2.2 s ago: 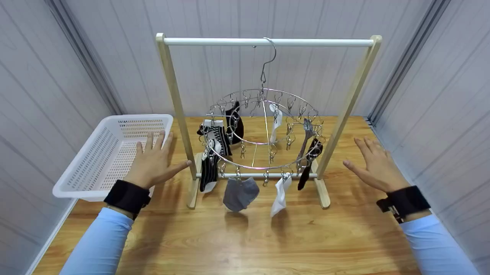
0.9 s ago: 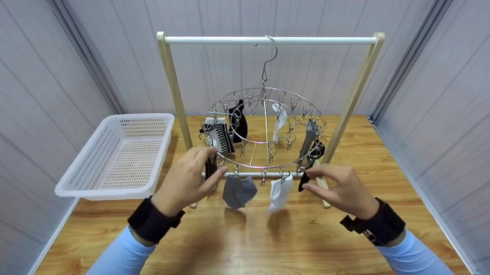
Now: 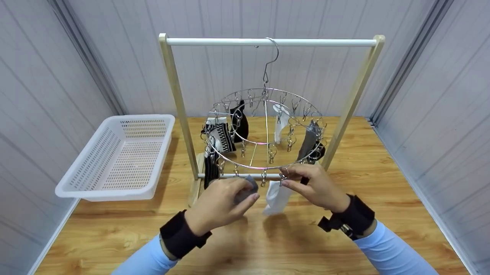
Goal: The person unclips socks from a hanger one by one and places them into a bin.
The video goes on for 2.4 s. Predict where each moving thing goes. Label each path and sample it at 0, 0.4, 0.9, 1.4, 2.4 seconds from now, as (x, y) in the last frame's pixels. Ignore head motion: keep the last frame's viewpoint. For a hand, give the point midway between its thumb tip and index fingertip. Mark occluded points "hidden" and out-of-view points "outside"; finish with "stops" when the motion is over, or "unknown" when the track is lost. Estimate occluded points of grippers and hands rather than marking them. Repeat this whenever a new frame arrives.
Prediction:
white sock: (278, 198) (278, 203) (269, 201) (264, 202) (202, 183)
left hand: (253, 192) (263, 199) (266, 198) (261, 198) (198, 175)
right hand: (279, 177) (276, 182) (268, 182) (268, 181) (271, 179)

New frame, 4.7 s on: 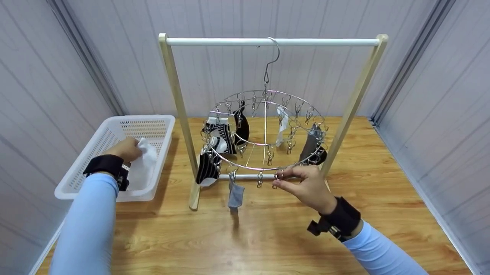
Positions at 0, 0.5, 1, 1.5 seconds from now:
white sock: (143, 162) (143, 172) (147, 170) (147, 170)
left hand: (138, 152) (141, 156) (156, 136) (178, 125)

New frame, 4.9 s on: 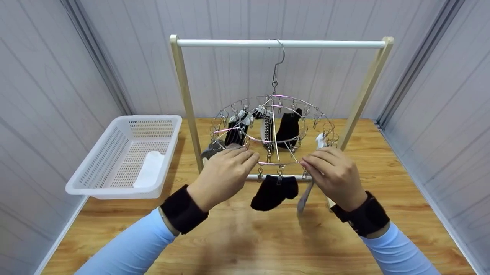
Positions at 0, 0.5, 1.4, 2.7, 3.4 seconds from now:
black sock: (274, 192) (274, 192) (274, 192) (271, 191) (263, 197)
left hand: (249, 157) (242, 159) (241, 156) (266, 189) (260, 196)
right hand: (300, 160) (288, 178) (268, 176) (270, 173) (272, 172)

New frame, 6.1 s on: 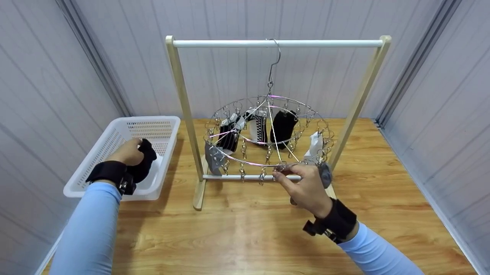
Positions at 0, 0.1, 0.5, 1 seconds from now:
black sock: (142, 162) (143, 163) (146, 171) (144, 172)
left hand: (137, 148) (138, 149) (138, 153) (149, 145)

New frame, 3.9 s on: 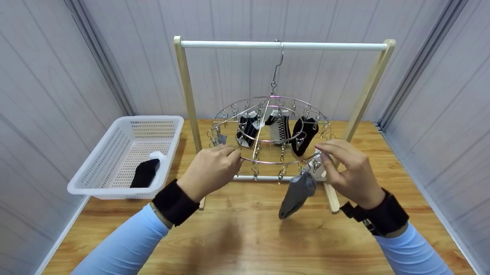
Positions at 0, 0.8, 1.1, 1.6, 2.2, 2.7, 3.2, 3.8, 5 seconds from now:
grey sock: (297, 193) (297, 193) (297, 193) (297, 193) (297, 193) (297, 193) (297, 193) (297, 193) (266, 197)
left hand: (233, 159) (225, 146) (227, 143) (251, 153) (246, 154) (244, 152) (244, 152) (241, 150) (261, 191)
right hand: (317, 150) (318, 150) (317, 152) (315, 152) (311, 157) (281, 180) (271, 172) (264, 174) (266, 171)

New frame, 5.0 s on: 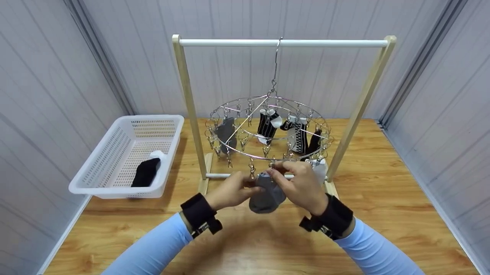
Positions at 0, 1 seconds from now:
grey sock: (266, 194) (214, 192)
left hand: (262, 189) (217, 182)

